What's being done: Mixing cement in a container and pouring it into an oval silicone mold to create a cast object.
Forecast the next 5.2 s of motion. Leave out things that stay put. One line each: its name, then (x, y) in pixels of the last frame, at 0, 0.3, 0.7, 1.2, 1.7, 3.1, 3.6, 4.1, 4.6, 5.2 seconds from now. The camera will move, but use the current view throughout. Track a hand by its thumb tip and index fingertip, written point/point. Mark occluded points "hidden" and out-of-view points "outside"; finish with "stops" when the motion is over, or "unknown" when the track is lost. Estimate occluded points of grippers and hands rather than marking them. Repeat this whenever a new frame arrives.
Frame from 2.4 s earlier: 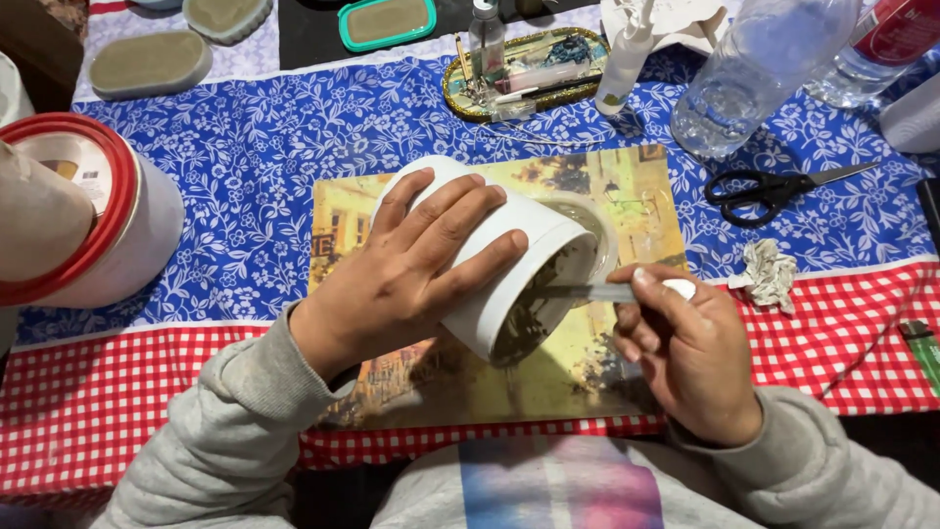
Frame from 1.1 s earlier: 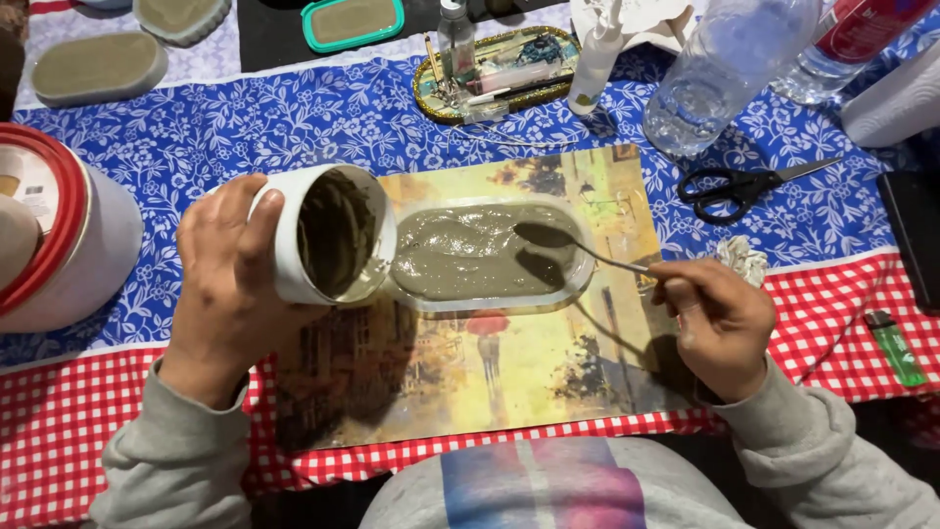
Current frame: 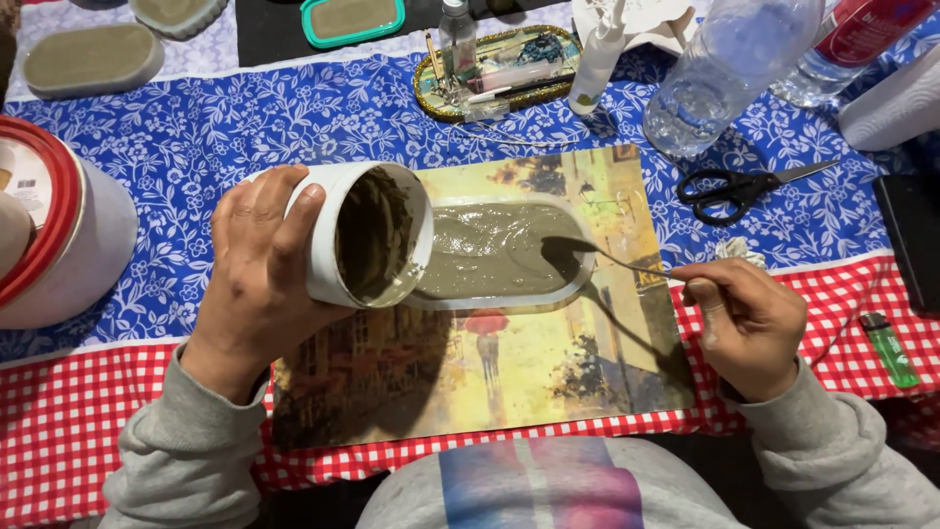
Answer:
white plastic mixing container: (350, 235) (352, 234) (355, 234) (353, 235) (349, 234) (323, 238) stops
metal spoon: (629, 266) (623, 269) (612, 266) (595, 240) (581, 235) (510, 228) (514, 232) (480, 256) (474, 265) (480, 287)
left hand: (380, 289)/(317, 192) (382, 289)/(322, 193) (385, 285)/(323, 191) (385, 293)/(320, 192) (386, 291)/(315, 191) (367, 292)/(276, 197) stops
right hand: (689, 278)/(678, 270) (682, 278)/(671, 268) (675, 273)/(659, 261) (639, 254)/(629, 241) (629, 241)/(617, 231) (541, 245)/(530, 231) (546, 247)/(533, 231) (516, 263)/(503, 249) (507, 273)/(493, 259) (512, 294)/(506, 287)

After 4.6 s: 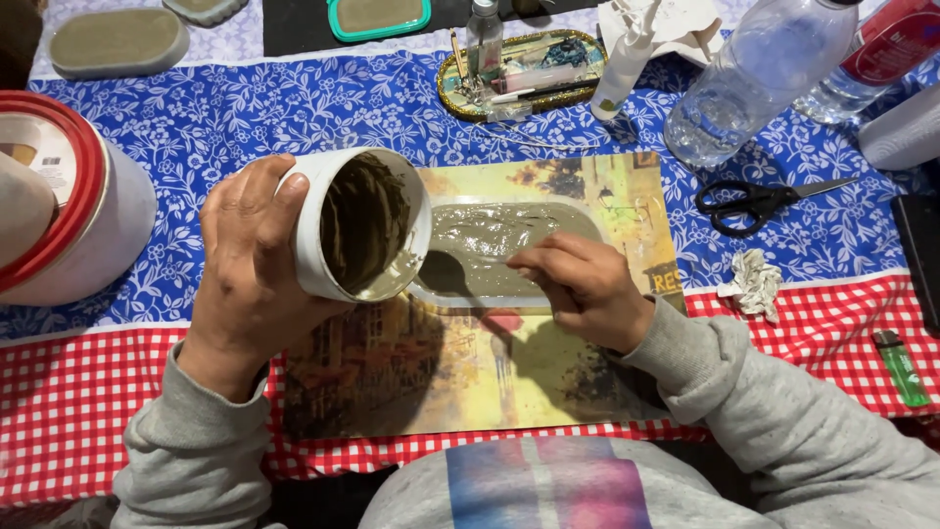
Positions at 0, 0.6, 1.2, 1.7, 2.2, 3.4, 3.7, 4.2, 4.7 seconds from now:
white plastic mixing container: (344, 225) (344, 224) (346, 226) (348, 226) (347, 227) (353, 228) (353, 229) (352, 233) (361, 234)
metal spoon: (492, 263) (498, 285) (503, 286) (504, 286) (523, 277) (607, 266) (611, 268) (651, 259) (688, 237)
left hand: (386, 283)/(300, 183) (387, 284)/(301, 183) (384, 282)/(301, 185) (386, 279)/(304, 185) (386, 284)/(306, 185) (390, 283)/(312, 186) (390, 284)/(313, 188) (389, 288)/(313, 192) (393, 288)/(326, 191)
right hand: (525, 272)/(512, 258) (530, 293)/(525, 286) (538, 294)/(533, 287) (535, 296)/(527, 288) (555, 287)/(548, 278) (646, 277)/(641, 269) (664, 271)/(658, 264) (704, 263)/(696, 259) (785, 230)/(755, 246)

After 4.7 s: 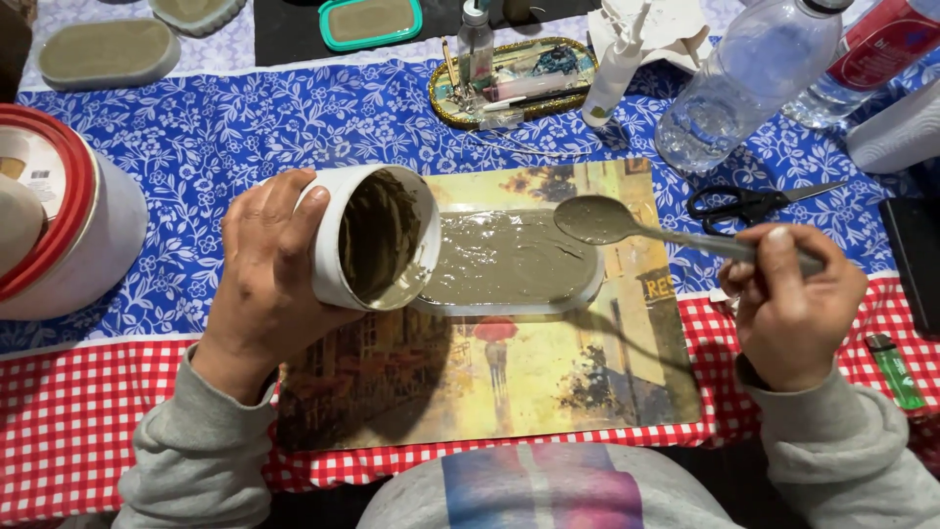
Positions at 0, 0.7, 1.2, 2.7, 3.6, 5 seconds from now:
white plastic mixing container: (355, 238) (433, 287) (452, 309) (457, 269) (474, 282) (469, 278)
metal spoon: (679, 238) (520, 298) (502, 318) (485, 296) (517, 308) (524, 314)
left hand: (388, 292)/(320, 196) (449, 350)/(405, 246) (446, 333)/(414, 274) (456, 293)/(390, 268) (463, 304)/(428, 257) (461, 308)/(447, 254)
right hand: (773, 229)/(745, 245) (611, 296)/(590, 284) (547, 377)/(525, 341) (531, 321)/(512, 274) (578, 346)/(534, 317) (589, 337)/(549, 299)

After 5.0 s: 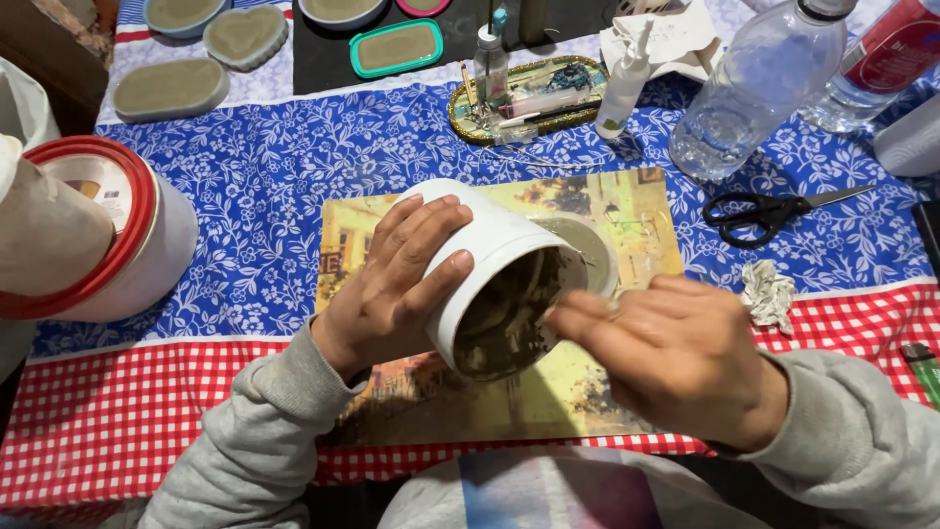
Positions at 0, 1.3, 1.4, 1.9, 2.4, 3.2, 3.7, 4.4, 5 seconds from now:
white plastic mixing container: (489, 279) (484, 275) (482, 278) (473, 274) (463, 251) (352, 240) (365, 250) (372, 257) (413, 266)
metal spoon: (540, 313) (547, 277) (543, 281) (538, 288) (540, 283) (534, 293) (533, 286) (555, 287) (644, 259)
left hand: (483, 310)/(466, 254) (478, 301)/(491, 251) (473, 301)/(502, 252) (474, 302)/(507, 246) (463, 263)/(504, 229) (390, 288)/(291, 221) (401, 296)/(308, 228) (402, 293)/(314, 232) (428, 302)/(382, 246)
right hand: (606, 337)/(564, 298) (601, 294)/(564, 261) (596, 297)/(556, 274) (552, 303)/(545, 284) (571, 266)/(547, 265) (589, 302)/(572, 286) (586, 308)/(571, 288) (605, 310)/(589, 289) (728, 236)/(704, 241)

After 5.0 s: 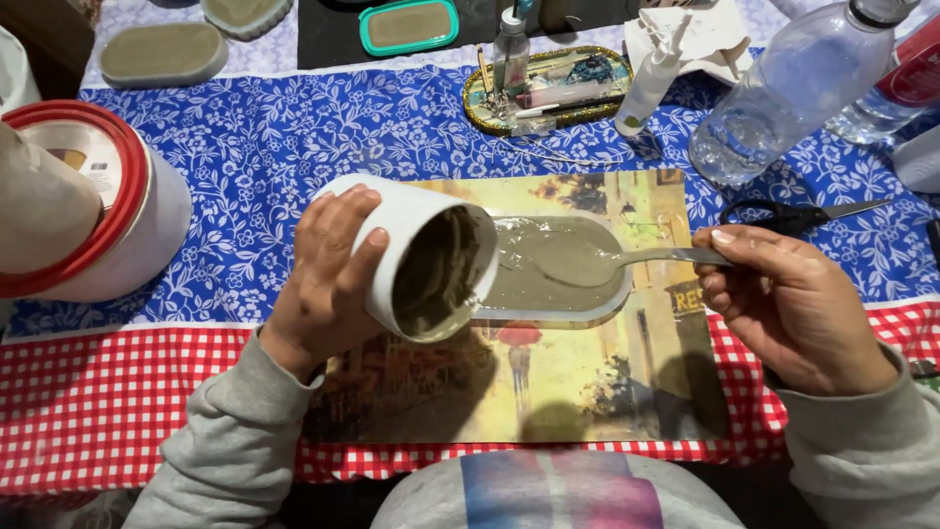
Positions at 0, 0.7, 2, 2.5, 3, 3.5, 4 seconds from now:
white plastic mixing container: (411, 256) (486, 299) (502, 281) (504, 277) (499, 280) (506, 287) (506, 291)
metal spoon: (646, 256) (536, 355) (534, 307) (524, 319) (525, 281) (513, 306) (513, 326)
left hand: (425, 293)/(380, 234) (476, 327)/(462, 266) (497, 311)/(462, 248) (495, 306)/(465, 245) (490, 306)/(452, 237) (491, 315)/(460, 246) (490, 316)/(468, 256)
right hand: (733, 235)/(708, 240) (605, 362)/(563, 339) (560, 336)/(577, 284) (547, 352)/(548, 288) (561, 319)/(558, 284) (558, 345)/(541, 306) (564, 374)/(541, 335)

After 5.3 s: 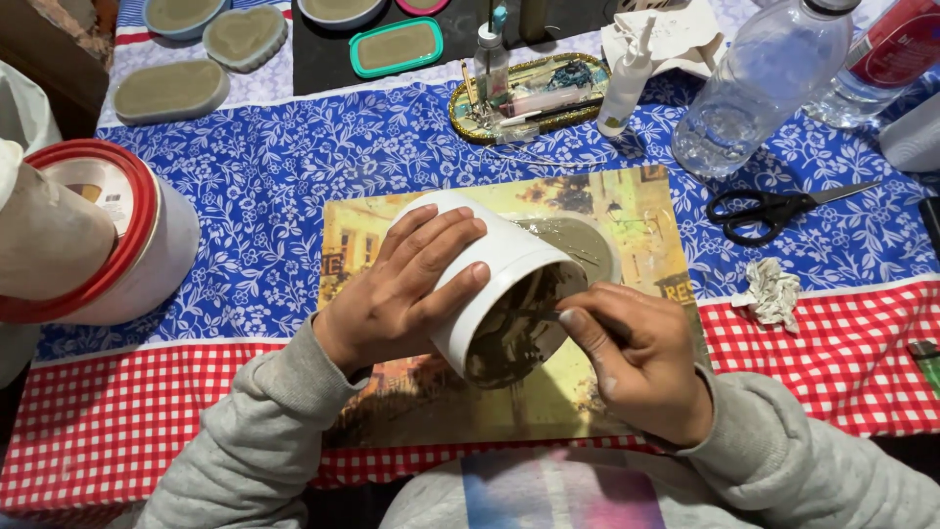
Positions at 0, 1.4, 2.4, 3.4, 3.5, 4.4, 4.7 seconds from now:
white plastic mixing container: (488, 287) (475, 261) (323, 228) (348, 246) (353, 246) (453, 271) (480, 290)
metal spoon: (546, 312) (578, 279) (551, 264) (548, 283) (549, 287) (591, 287) (532, 311)
left hand: (483, 328)/(484, 267) (464, 277)/(486, 267) (357, 267)/(268, 211) (376, 275)/(299, 225) (382, 281)/(307, 224) (455, 294)/(418, 242) (478, 334)/(468, 275)
right hand: (560, 324)/(562, 316) (603, 288)/(589, 268) (621, 279)/(597, 268) (597, 304)/(580, 287) (597, 309)/(580, 289) (710, 254)/(681, 252) (586, 329)/(548, 307)

